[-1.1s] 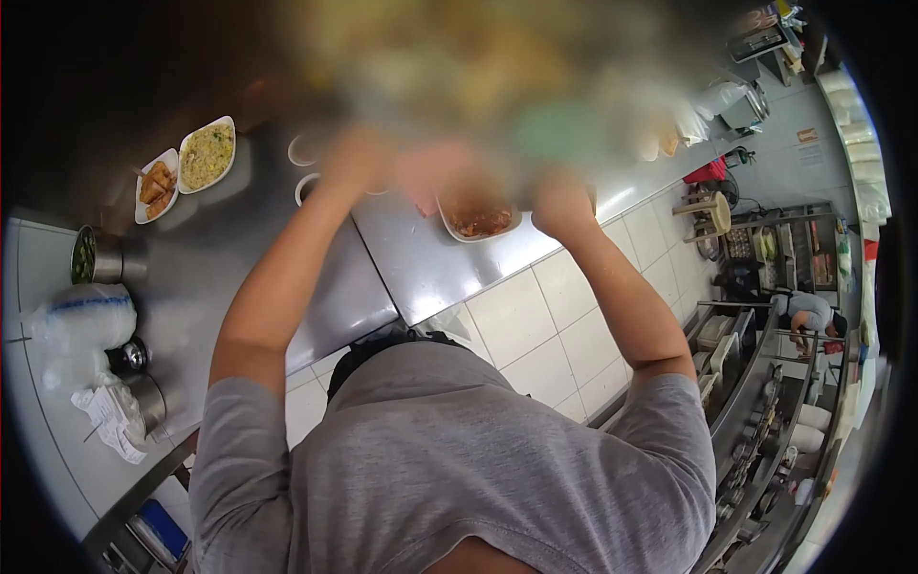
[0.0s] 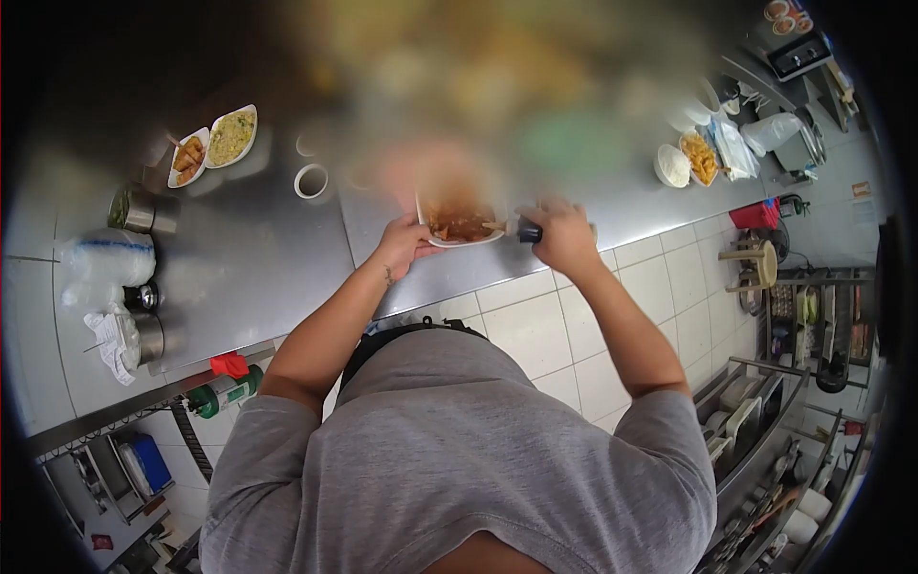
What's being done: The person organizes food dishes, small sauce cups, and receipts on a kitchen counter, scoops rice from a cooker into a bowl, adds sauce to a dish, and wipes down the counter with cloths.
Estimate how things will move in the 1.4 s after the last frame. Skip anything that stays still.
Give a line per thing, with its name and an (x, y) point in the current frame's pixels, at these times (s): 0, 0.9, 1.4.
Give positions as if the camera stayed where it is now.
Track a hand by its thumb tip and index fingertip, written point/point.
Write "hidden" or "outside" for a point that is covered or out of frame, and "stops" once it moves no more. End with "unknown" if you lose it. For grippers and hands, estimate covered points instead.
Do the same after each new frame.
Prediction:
white dish of sauced meat: (460, 211) (205, 219) (203, 199)
cleaver with wooden handle: (536, 228) (523, 171) (523, 171)
left hand: (432, 232)/(438, 220) (217, 239)/(214, 230) (290, 214)/(269, 205)
right hand: (544, 233)/(526, 212) (562, 126)/(585, 109) (529, 158)/(542, 158)

